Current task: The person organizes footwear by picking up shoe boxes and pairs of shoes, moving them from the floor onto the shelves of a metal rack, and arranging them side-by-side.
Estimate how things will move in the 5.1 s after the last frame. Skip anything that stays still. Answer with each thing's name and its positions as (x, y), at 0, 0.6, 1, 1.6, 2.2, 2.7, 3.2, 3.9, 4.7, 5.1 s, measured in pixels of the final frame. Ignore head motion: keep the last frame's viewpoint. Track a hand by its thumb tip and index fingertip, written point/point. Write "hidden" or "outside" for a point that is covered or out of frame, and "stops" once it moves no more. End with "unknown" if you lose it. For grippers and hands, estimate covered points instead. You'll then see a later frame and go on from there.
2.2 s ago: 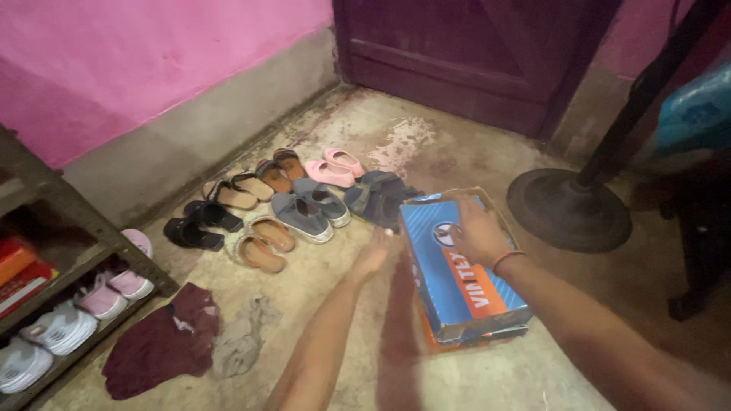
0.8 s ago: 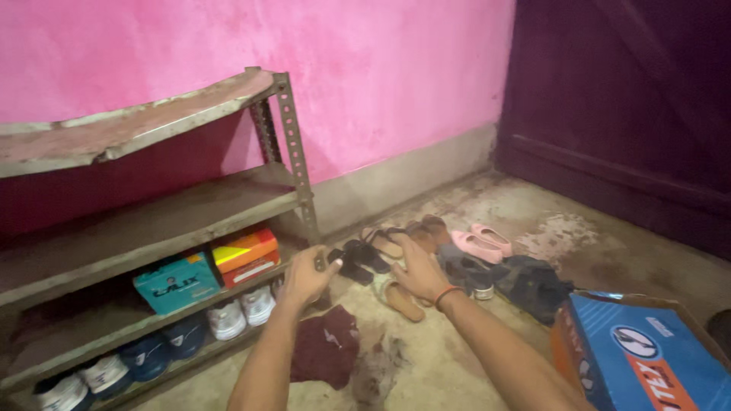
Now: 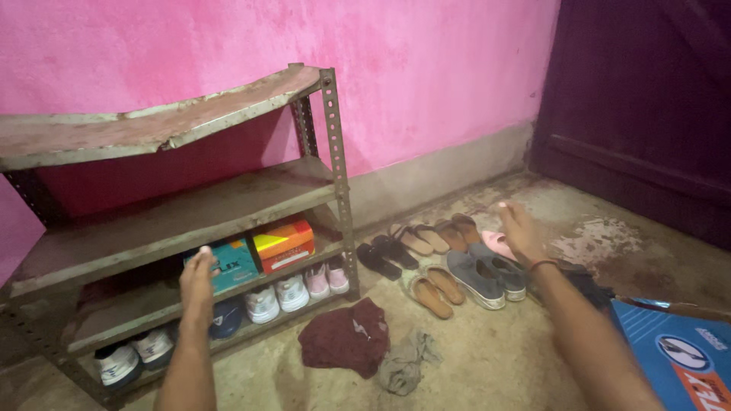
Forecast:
left hand: (205, 252)/(208, 253) (319, 231)/(311, 225) (296, 228)/(291, 222) (290, 231)/(289, 223) (282, 246)/(286, 230) (278, 249)/(282, 237) (246, 267)/(242, 257) (249, 264)/(241, 258) (279, 258)/(263, 254) (279, 255)/(263, 255)
right hand: (504, 210)/(503, 209) (391, 229)/(389, 229) (377, 225)/(372, 224) (337, 233)/(338, 229) (299, 225)/(306, 222) (304, 218)/(314, 226) (289, 234)/(295, 239) (292, 256)/(296, 239) (307, 245)/(313, 229) (314, 240)/(316, 234)

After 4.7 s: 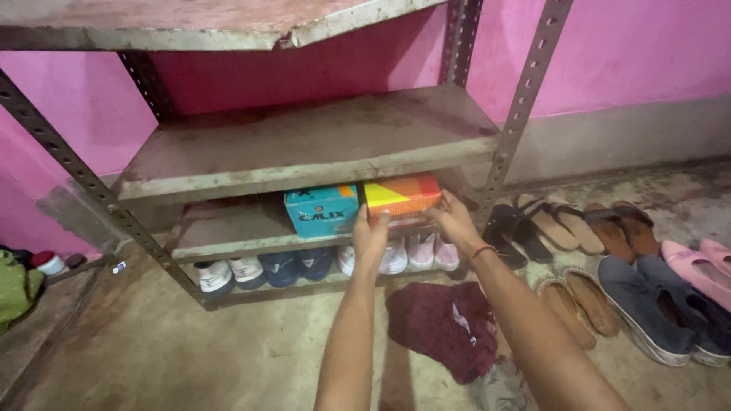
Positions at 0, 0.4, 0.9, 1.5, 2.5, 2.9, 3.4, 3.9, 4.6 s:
orange and yellow T-TOP shoe box: (403, 199) (406, 202) (410, 223) (411, 222) (422, 249) (458, 264) (525, 289) (643, 336) outside
left hand: (387, 215)/(368, 203) (389, 212)/(368, 205) (361, 212)/(361, 233) (370, 215)/(382, 219) (388, 244)/(377, 224) (422, 263)/(408, 228) (469, 276)/(476, 259) (584, 304)/(568, 288) (664, 368)/(669, 371)
right hand: (426, 209)/(435, 188) (436, 204)/(437, 195) (457, 200)/(461, 202) (446, 200)/(438, 214) (458, 232)/(441, 241) (498, 236)/(490, 250) (574, 263)/(536, 260) (686, 309)/(640, 305) outside

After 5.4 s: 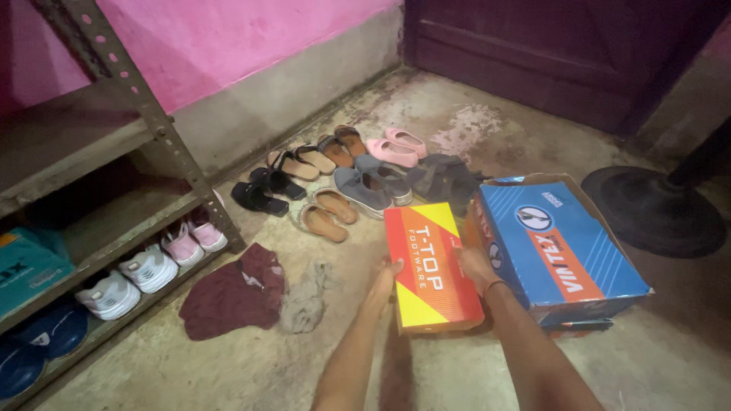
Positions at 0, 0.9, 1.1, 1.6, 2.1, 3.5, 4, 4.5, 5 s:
teal CALIX shoe box: (27, 272) (27, 272) (27, 272) (27, 272) (27, 272) (27, 272) (27, 272) (27, 272) (43, 261)
left hand: (402, 260)/(402, 255) (411, 266)/(411, 260) (411, 265)/(411, 259) (419, 257)/(416, 245) (366, 220)/(353, 206) (124, 213)/(95, 186) (28, 271)/outside outside (4, 300)/outside
right hand: (456, 253)/(472, 213) (456, 256)/(462, 237) (459, 254)/(473, 215) (441, 251)/(463, 222) (391, 227)/(397, 213) (211, 190)/(218, 186) (134, 217)/(145, 205) (88, 253)/(83, 228) (64, 265)/(28, 235)

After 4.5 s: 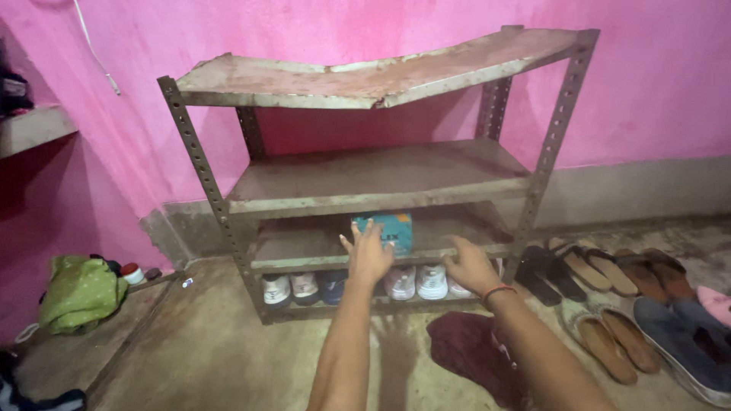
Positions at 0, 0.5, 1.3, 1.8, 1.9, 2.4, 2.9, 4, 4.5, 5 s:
teal CALIX shoe box: (384, 234) (388, 235) (397, 253) (413, 264) (418, 266) (463, 275) (520, 282) (723, 354) outside outside
left hand: (392, 245)/(380, 224) (382, 253)/(367, 220) (351, 225)/(357, 242) (392, 251)/(386, 258) (397, 255)/(388, 264) (444, 273)/(433, 274) (499, 279)/(487, 276) (678, 338)/(642, 323) outside outside
right hand: (446, 256)/(449, 236) (418, 251)/(413, 221) (437, 216)/(442, 218) (430, 249)/(431, 254) (436, 253)/(435, 256) (492, 280)/(484, 264) (566, 298)/(559, 272) outside outside outside

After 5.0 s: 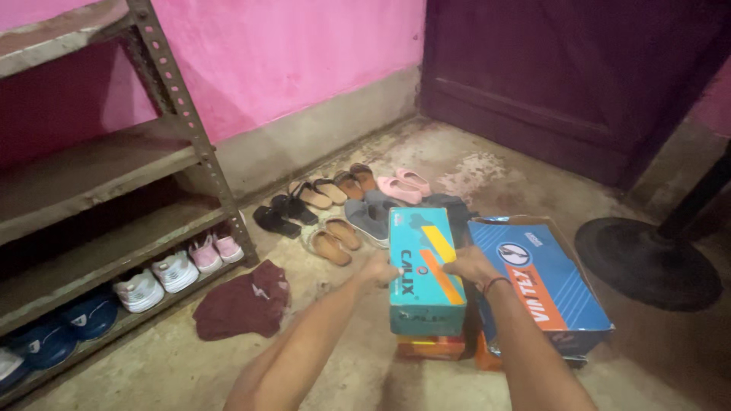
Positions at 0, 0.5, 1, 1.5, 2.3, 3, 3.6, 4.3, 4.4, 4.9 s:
teal CALIX shoe box: (425, 271) (426, 281) (438, 281) (432, 266) stops
left hand: (403, 271)/(401, 270) (398, 285)/(398, 284) (409, 286)/(412, 279) (377, 254)/(368, 252) (280, 258)/(265, 232) (202, 266)/(186, 236) (162, 276)/(161, 242) (198, 284)/(193, 258) (199, 282)/(194, 255) (212, 274)/(203, 244)
right hand: (444, 267)/(445, 264) (443, 281)/(445, 276) (451, 273)/(454, 274) (419, 253)/(426, 229) (329, 254)/(335, 228) (242, 264)/(247, 235) (191, 254)/(187, 226) (227, 267)/(217, 245) (227, 270)/(218, 246) (236, 259)/(223, 240)

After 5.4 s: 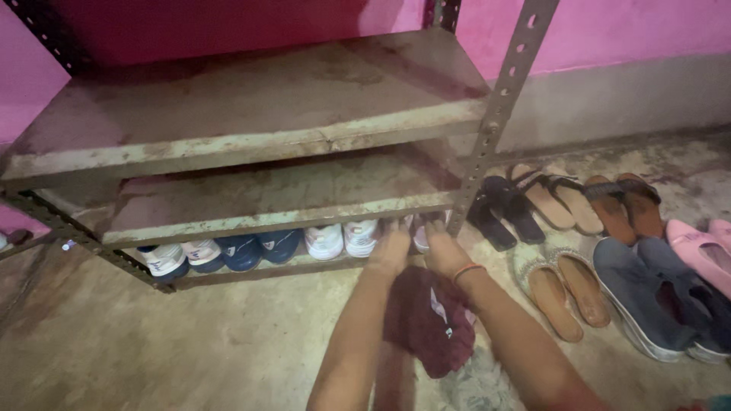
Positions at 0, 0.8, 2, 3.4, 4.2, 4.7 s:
pink lace-up sneaker: (396, 229) (389, 237) (398, 288) (605, 375) (596, 396) (600, 387)
pink lace-up sneaker: (427, 232) (424, 240) (443, 276) (657, 398) outside outside
left hand: (402, 258)/(405, 221) (388, 258)/(393, 244) (407, 344)/(421, 323) outside outside outside/(546, 394)
right hand: (416, 257)/(428, 221) (425, 258)/(427, 241) (438, 329)/(440, 310) outside outside outside

